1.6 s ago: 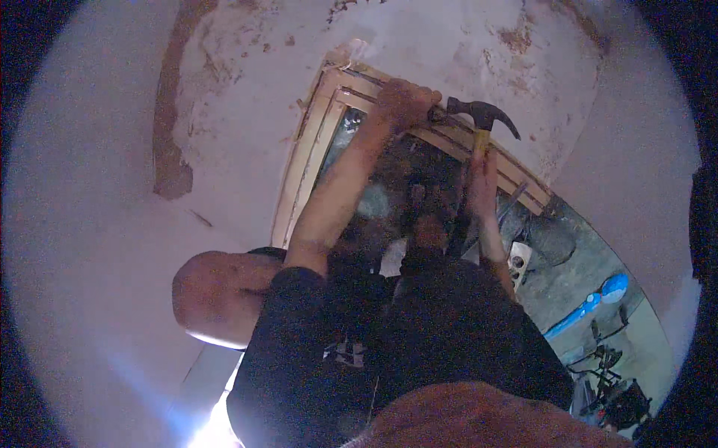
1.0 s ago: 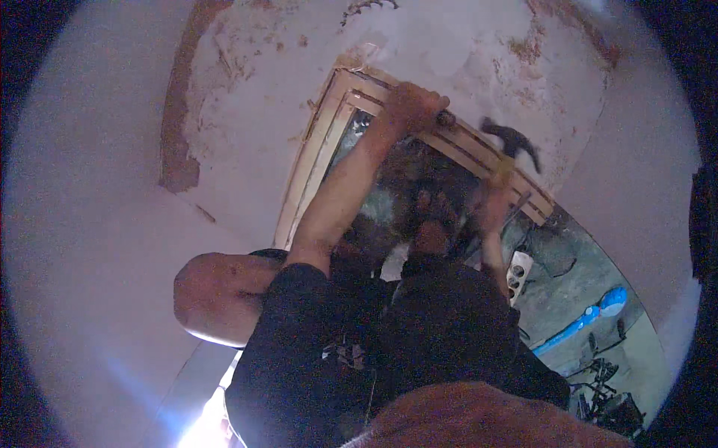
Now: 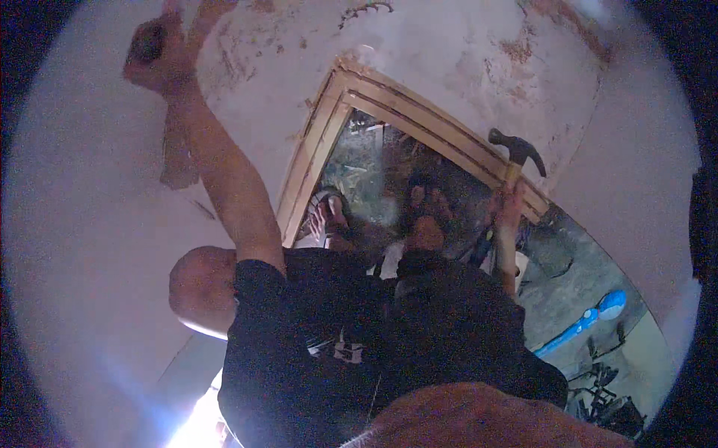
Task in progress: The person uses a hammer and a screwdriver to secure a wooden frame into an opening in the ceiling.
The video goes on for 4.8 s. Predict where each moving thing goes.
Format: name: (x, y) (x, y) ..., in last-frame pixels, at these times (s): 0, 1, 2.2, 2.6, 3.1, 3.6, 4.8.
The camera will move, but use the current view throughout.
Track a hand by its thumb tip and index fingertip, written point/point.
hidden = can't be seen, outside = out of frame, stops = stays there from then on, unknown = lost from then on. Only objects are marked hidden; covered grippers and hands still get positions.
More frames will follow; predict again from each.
claw hammer with yellow and black handle: (508, 184) (490, 165) (493, 169) (489, 167) (495, 172) (484, 172) (472, 159)
screwdriver with black and orange handle: (155, 39) (285, 81) (260, 89) (388, 117) (405, 111) (401, 105) (396, 95)
left hand: (160, 21)/(181, 9) (318, 71)/(325, 61) (295, 100)/(295, 91) (415, 130)/(419, 120) (442, 121)/(442, 113) (431, 116)/(429, 108) (425, 104)/(425, 96)
right hand: (507, 183)/(504, 174) (486, 162)/(484, 162) (489, 168)/(496, 159) (481, 166)/(482, 160) (490, 181)/(504, 163) (484, 191)/(474, 172) (475, 165)/(478, 154)

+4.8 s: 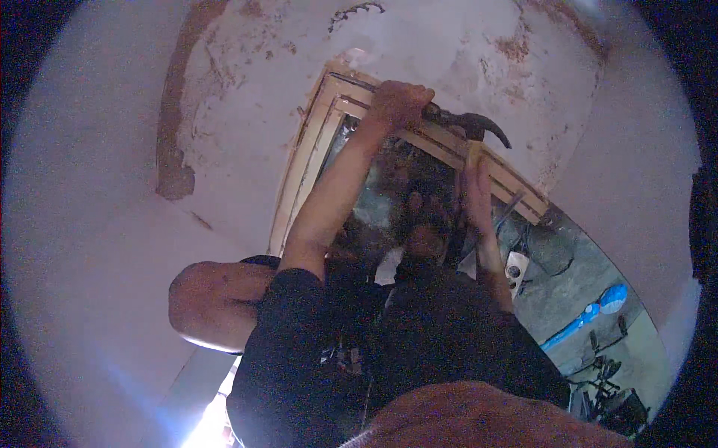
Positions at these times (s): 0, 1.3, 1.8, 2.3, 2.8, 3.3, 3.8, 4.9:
claw hammer with yellow and black handle: (471, 164) (499, 172) (487, 172) (508, 182) (457, 180) (477, 168) (515, 198) (476, 165)
screwdriver with black and orange handle: (393, 100) (412, 108) (410, 111) (414, 109) (402, 105) (390, 99) (413, 105) (400, 107)
left hand: (422, 109)/(422, 100) (445, 122)/(443, 112) (445, 120)/(444, 114) (437, 118)/(434, 113) (424, 114)/(423, 111) (423, 106)/(420, 101) (444, 119)/(440, 110) (428, 123)/(429, 112)
right hand: (474, 170)/(477, 157) (503, 172)/(500, 168) (496, 178)/(492, 165) (487, 179)/(496, 170) (461, 178)/(470, 163) (469, 178)/(473, 167) (504, 195)/(503, 183) (486, 171)/(483, 163)

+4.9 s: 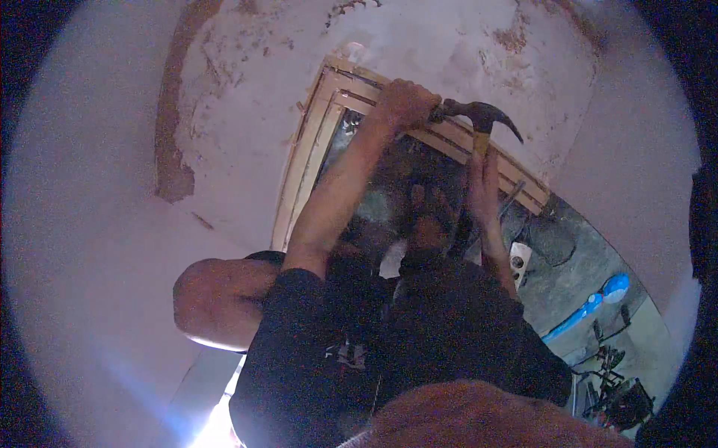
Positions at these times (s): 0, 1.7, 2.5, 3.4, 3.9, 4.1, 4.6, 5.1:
claw hammer with yellow and black handle: (478, 157) (517, 184) (509, 180) (504, 167) (463, 39) (378, 46) (270, 42) (199, 106)
screwdriver with black and orange handle: (401, 100) (233, 37) (285, 76) (267, 125) (311, 118) (300, 120) (298, 121) (316, 120)
left hand: (429, 115)/(429, 105) (291, 31)/(295, 19) (300, 68)/(299, 59) (221, 155)/(240, 138) (270, 161)/(279, 140) (273, 156)/(282, 136) (286, 152)/(288, 141) (296, 152)/(293, 139)
right hand: (488, 162)/(485, 155) (513, 186)/(515, 177) (506, 182)/(503, 173) (499, 164)/(497, 166) (443, 46)/(450, 46) (364, 37)/(376, 41) (241, 48)/(260, 43) (170, 125)/(183, 107)

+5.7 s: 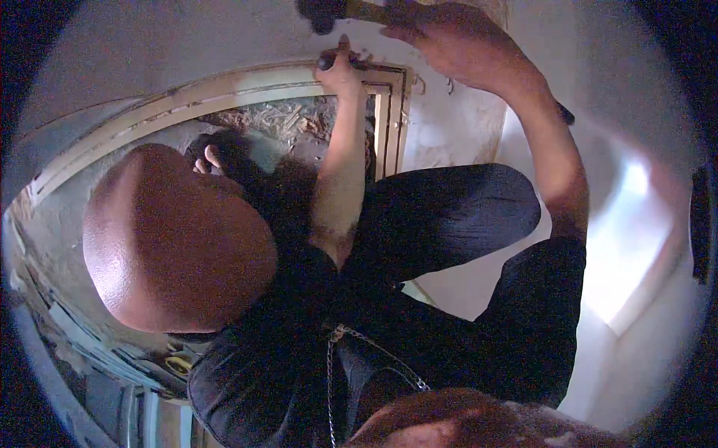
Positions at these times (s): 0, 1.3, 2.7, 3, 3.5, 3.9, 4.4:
claw hammer with yellow and black handle: (426, 28) (489, 43) (429, 137) (428, 137) (429, 137) (427, 138) (436, 139)
screwdriver with black and orange handle: (339, 62) (426, 44) (368, 40) (361, 35) (454, 50) (436, 47) (442, 59)
left hand: (346, 44)/(333, 43) (450, 51)/(443, 46) (388, 72)/(398, 69) (384, 67)/(388, 63) (479, 31)/(468, 34) (452, 12)/(440, 23) (453, 52)/(449, 52)
right hand: (397, 39)/(393, 12) (477, 34)/(471, 15) (439, 125)/(428, 130) (440, 126)/(427, 130) (441, 130)/(427, 130) (439, 131)/(427, 130) (445, 130)/(435, 131)

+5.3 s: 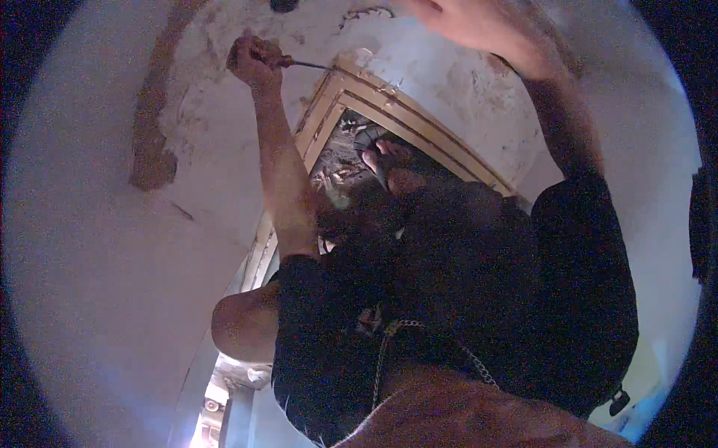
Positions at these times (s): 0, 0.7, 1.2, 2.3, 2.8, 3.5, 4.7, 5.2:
claw hammer with yellow and black handle: (393, 6) (453, 62) (451, 90) (449, 97) (449, 100) (453, 97) stops
screwdriver with black and orange handle: (283, 60) (282, 82) (300, 86) (304, 79) (227, 47) (304, 82) (294, 47) (303, 51)
left hand: (243, 39)/(253, 54) (235, 76)/(257, 89) (292, 72)/(291, 80) (307, 61)/(308, 73) (187, 19)/(204, 24) (265, 76)/(283, 82) (248, 18)/(261, 31) (256, 21)/(272, 32)
right hand: outside (445, 53)/(443, 57) (445, 80)/(444, 85) (445, 87)/(442, 91) (443, 87)/(442, 93) (451, 83)/(447, 88) stops

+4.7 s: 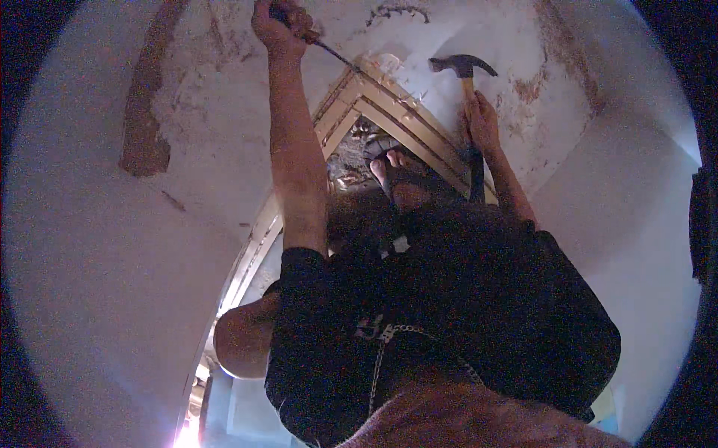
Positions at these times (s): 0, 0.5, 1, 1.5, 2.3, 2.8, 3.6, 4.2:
screwdriver with black and orange handle: (307, 36) (318, 42) (295, 51) (316, 75) (293, 58) (304, 79) (312, 105) (305, 75)
left hand: outside/(272, 14) (267, 1)/(284, 16) (231, 26)/(255, 36) (263, 56)/(289, 65) (224, 47)/(246, 52) (250, 77)/(269, 82) (267, 110)/(282, 118) (245, 73)/(267, 84)

